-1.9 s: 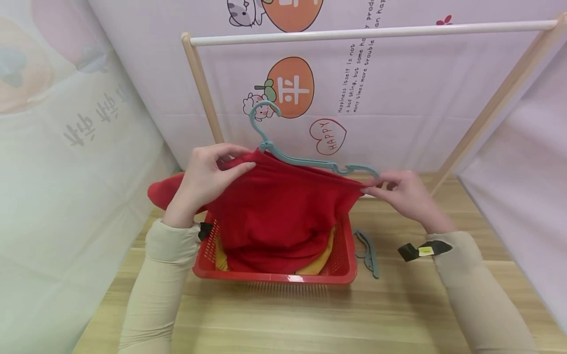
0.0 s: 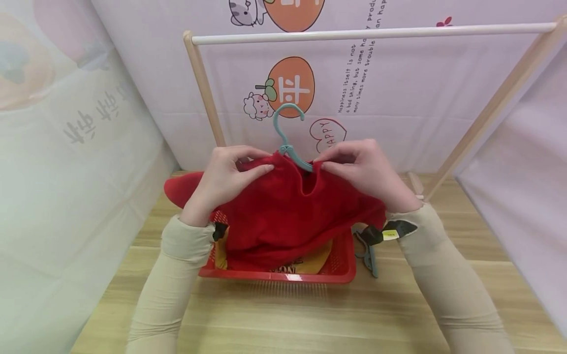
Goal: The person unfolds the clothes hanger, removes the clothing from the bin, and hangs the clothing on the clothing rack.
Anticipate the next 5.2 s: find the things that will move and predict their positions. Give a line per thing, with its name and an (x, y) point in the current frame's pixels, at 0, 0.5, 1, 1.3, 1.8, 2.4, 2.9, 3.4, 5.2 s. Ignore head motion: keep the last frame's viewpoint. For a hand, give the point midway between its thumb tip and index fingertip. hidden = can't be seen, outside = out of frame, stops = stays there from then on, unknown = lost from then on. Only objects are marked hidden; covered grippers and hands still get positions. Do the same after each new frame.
red T-shirt: (282, 214) (278, 211) (282, 204) (295, 200) (318, 182) (322, 186) (317, 191) (311, 198) (292, 191)
teal folding hanger: (287, 149) (275, 141) (285, 136) (303, 121) (340, 89) (347, 96) (334, 108) (304, 125) (272, 118)
left hand: (277, 162) (264, 156) (245, 151) (233, 150) (215, 134) (191, 135) (207, 136) (265, 153) (227, 145)
right hand: (325, 164) (335, 165) (345, 162) (364, 151) (407, 124) (409, 133) (397, 139) (370, 149) (396, 176)

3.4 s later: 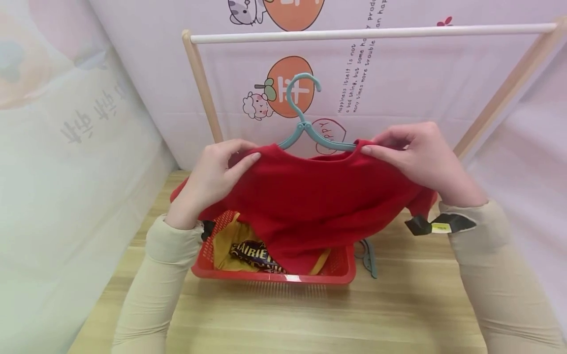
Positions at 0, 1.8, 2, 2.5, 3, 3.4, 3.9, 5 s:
red T-shirt: (310, 199) (291, 192) (293, 187) (293, 192) (292, 191) (291, 185) (291, 181) (320, 178)
teal folding hanger: (304, 125) (271, 118) (269, 114) (271, 117) (271, 117) (270, 113) (267, 102) (320, 96)
left hand: (264, 153) (226, 145) (227, 143) (227, 142) (228, 143) (228, 141) (227, 136) (253, 157)
right hand: (370, 149) (396, 177) unknown

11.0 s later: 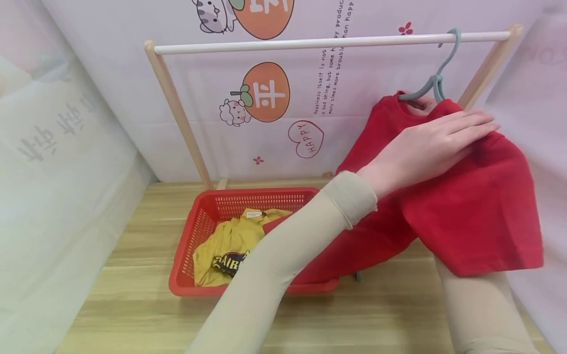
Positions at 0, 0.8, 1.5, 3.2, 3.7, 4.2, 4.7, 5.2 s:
red T-shirt: (425, 192) (411, 186) (406, 180) hidden (442, 167) (439, 168) (435, 169) (432, 163)
teal folding hanger: (436, 80) (465, 75) stops
left hand: (491, 135) (366, 168) (254, 205) (200, 255) stops

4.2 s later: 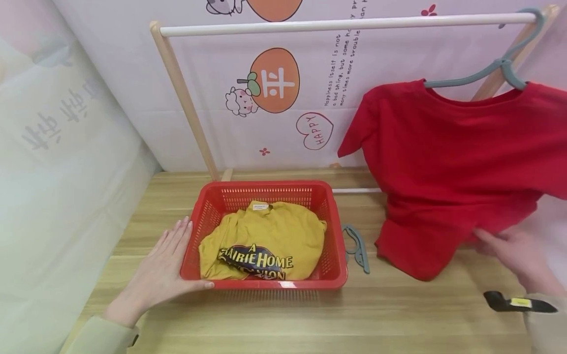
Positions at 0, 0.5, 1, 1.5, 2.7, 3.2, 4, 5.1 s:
red T-shirt: (456, 162) (453, 163) (449, 156) (449, 143) stops
teal folding hanger: (358, 249) (358, 249) (358, 249) (358, 249) (358, 249) (357, 247) (363, 248) (373, 232)

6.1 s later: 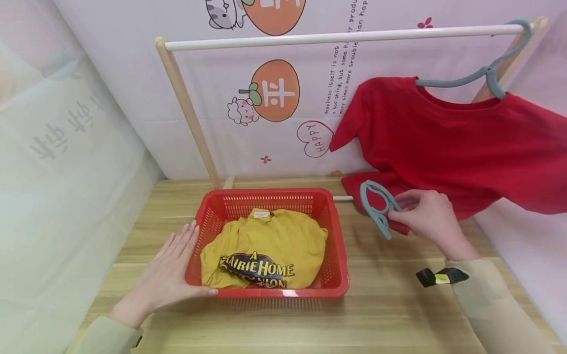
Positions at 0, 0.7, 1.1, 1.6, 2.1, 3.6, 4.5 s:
teal folding hanger: (378, 207) (360, 184) (355, 189) (345, 188) (320, 192) (284, 201) (281, 196)
right hand: (396, 208) (379, 184) (372, 189) (362, 187) (338, 190) (299, 197) (326, 179)

